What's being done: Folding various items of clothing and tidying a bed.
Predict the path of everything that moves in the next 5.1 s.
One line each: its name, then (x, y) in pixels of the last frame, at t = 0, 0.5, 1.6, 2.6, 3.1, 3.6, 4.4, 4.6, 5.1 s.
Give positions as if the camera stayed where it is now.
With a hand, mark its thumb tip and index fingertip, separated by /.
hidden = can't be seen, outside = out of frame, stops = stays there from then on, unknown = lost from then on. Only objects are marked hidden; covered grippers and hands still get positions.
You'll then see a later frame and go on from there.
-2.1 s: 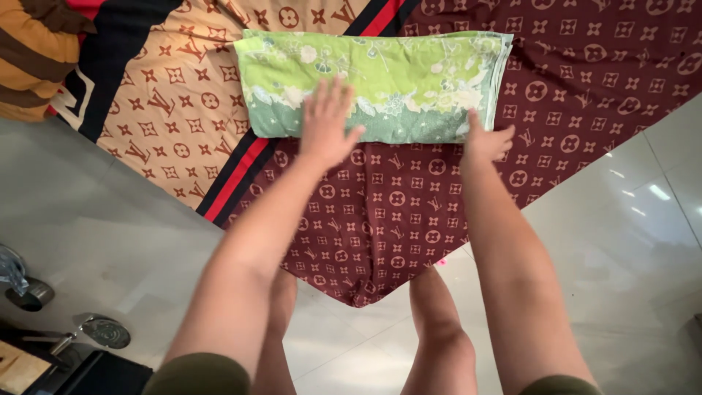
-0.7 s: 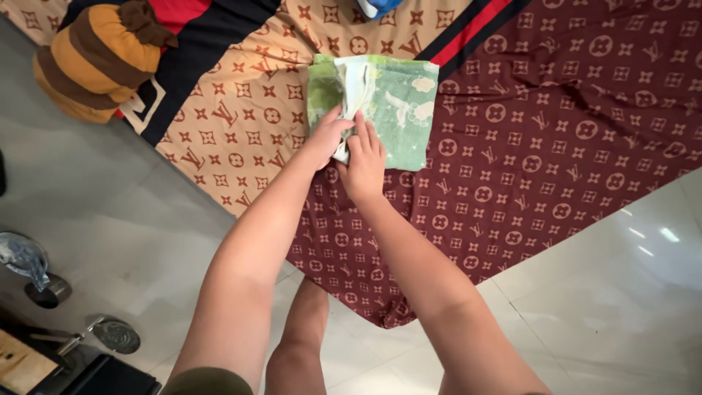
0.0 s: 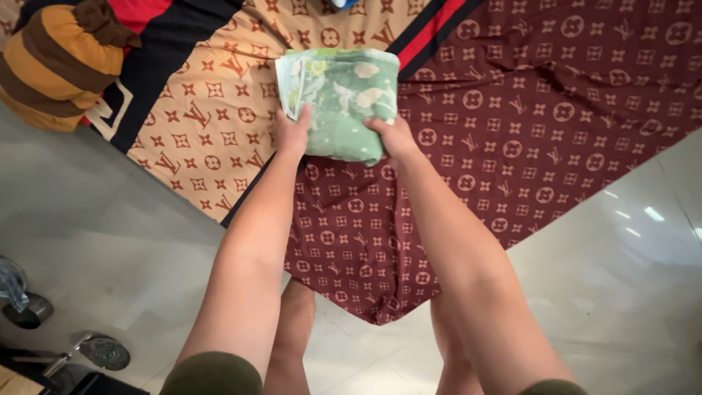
green floral cloth: (340, 105) (465, 203) outside outside outside outside outside stops
left hand: (305, 109)/(282, 103) (416, 184)/(435, 186) outside outside outside outside outside unknown
right hand: (369, 122)/(373, 110) (523, 249)/(490, 197) unknown

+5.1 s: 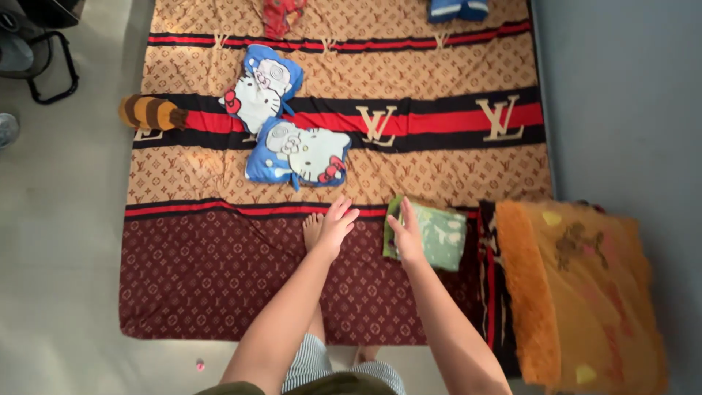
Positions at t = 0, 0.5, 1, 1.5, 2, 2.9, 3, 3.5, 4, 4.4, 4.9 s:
red floral cloth: (282, 15) (282, 15) (282, 15) (282, 15) (282, 15) (293, 23) (289, 15) outside outside (168, 29) (190, 56)
left hand: (355, 210)/(343, 196) (258, 112)/(253, 105) (215, 61)/(212, 58) (233, 19)/(231, 17) outside (264, 47)/(259, 50) (266, 44)/(262, 48) (252, 8)/(248, 9) (217, 41)/(221, 44) (175, 29)/(185, 30) (191, 60)/(201, 59)
right hand: (390, 216)/(404, 196) (315, 123)/(329, 105) (292, 70)/(309, 52) outside outside (288, 36)/(292, 35) (286, 29)/(288, 28) outside outside (164, 32)/(161, 30) (175, 57)/(164, 48)

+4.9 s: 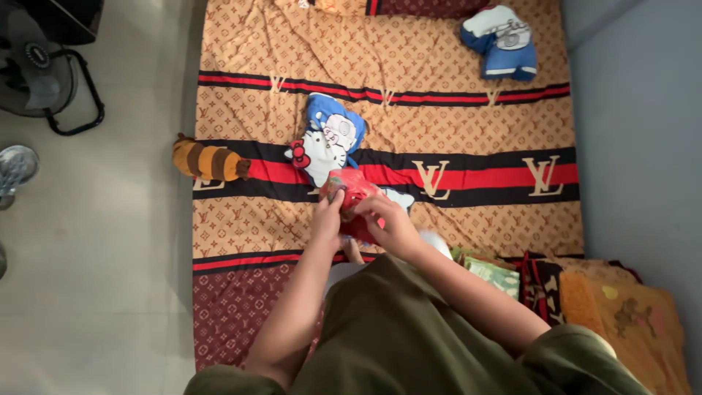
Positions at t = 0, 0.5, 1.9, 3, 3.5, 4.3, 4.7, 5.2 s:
red floral cloth: (354, 197) (374, 263) (339, 294) (398, 331) (353, 334) (362, 302) (361, 296) (357, 294)
left hand: (341, 189)/(345, 184) (384, 267)/(387, 255) (277, 212)/(285, 214) (337, 281)/(345, 280) (281, 349)/(284, 344) (333, 270)/(332, 265) (322, 312)/(330, 300) (324, 325)/(324, 304)
right hand: (366, 222)/(356, 215) (375, 283)/(394, 249) (418, 336)/(421, 330) outside outside (405, 322)/(408, 318) (354, 326)/(364, 313) (373, 332)/(386, 336)

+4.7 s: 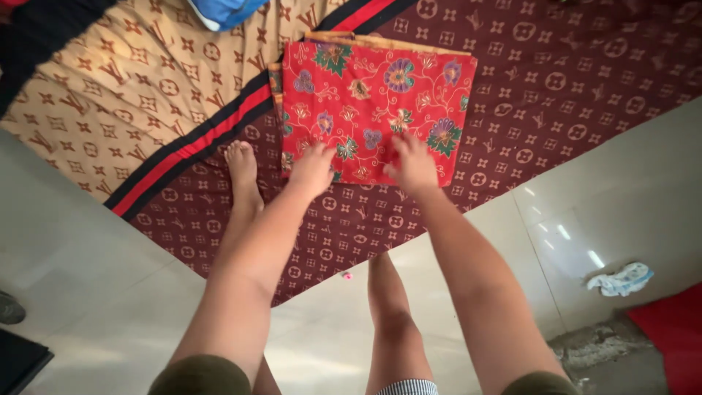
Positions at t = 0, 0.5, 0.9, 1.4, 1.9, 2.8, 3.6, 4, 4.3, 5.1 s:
red floral cloth: (376, 110) (372, 109) (347, 106) (321, 111) (322, 117) (346, 129) (348, 138) (424, 205) (503, 260) outside
left hand: (328, 172)/(331, 147) (344, 187)/(329, 157) (325, 136)/(335, 138) (299, 162)/(301, 158) (314, 158)/(305, 150) (307, 152)/(313, 148) (347, 151)/(315, 128) (405, 184)/(398, 165) (462, 229)/(457, 208) outside
right hand: (389, 163)/(398, 134) (430, 151)/(455, 145) (370, 148)/(380, 114) (330, 165)/(352, 139) (351, 150)/(360, 134) (409, 148)/(396, 140) (365, 160)/(366, 136) (454, 253)/(435, 205) (590, 330)/(544, 268) outside

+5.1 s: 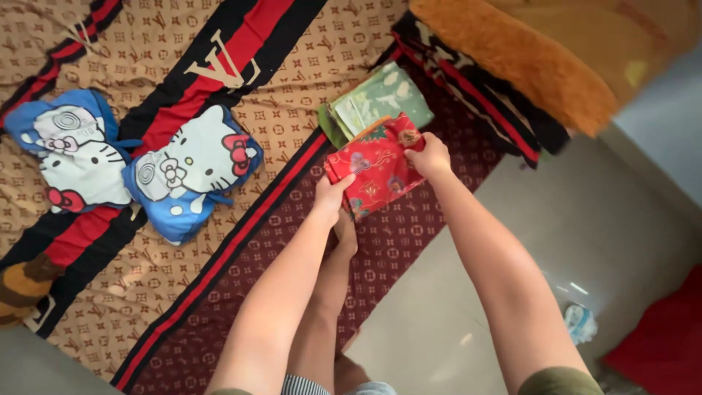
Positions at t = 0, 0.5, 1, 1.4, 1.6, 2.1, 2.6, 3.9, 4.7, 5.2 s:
green floral cloth: (378, 101) (378, 101) (366, 111) (365, 114) (366, 105) (364, 95) (420, 26) (635, 11) (618, 9) outside
red floral cloth: (376, 165) (387, 113) (382, 118) (382, 124) (384, 120) (383, 117) (434, 72) outside outside outside
stack of folded striped and green cloths: (331, 124) (331, 124) (359, 113) (358, 117) (358, 108) (354, 102) (385, 48) (516, 43) (534, 38) (599, 16)
left hand: (353, 175)/(348, 167) (366, 137)/(350, 133) (362, 140)/(332, 140) (352, 124)/(341, 134) (355, 135)/(343, 153) (346, 122)/(360, 130) (380, 70)/(390, 78) (526, 49)/(496, 51) (544, 65)/(515, 63) (597, 36)/(554, 31)
right hand: (405, 152)/(417, 140) (406, 107)/(423, 94) (389, 118)/(416, 80) (394, 127)/(413, 83) (393, 116)/(410, 89) (396, 107)/(408, 77) (504, 18)/outside outside (619, 9)/outside outside

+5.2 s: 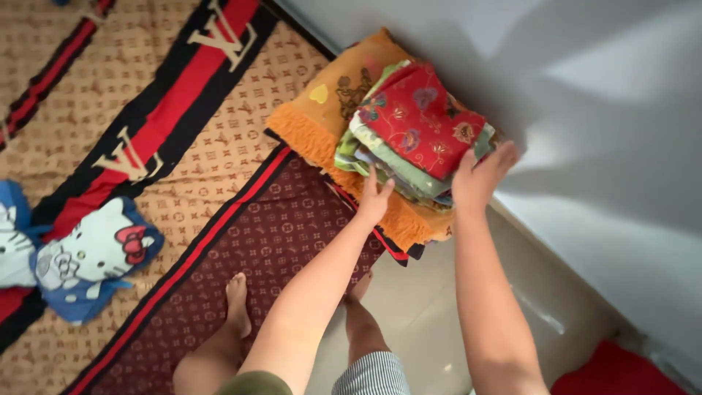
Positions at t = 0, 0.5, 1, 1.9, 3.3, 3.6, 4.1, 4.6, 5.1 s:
left hand: (392, 178)/(370, 163) (295, 217)/(269, 200) (105, 315)/(64, 314) outside outside outside (25, 281)/(26, 293) (61, 254)/(31, 270) (84, 243)/(62, 255)
right hand: (466, 151)/(508, 140) (323, 227)/(355, 187) (142, 277)/(134, 221) outside outside outside outside (60, 247)/(34, 258) (21, 238)/outside

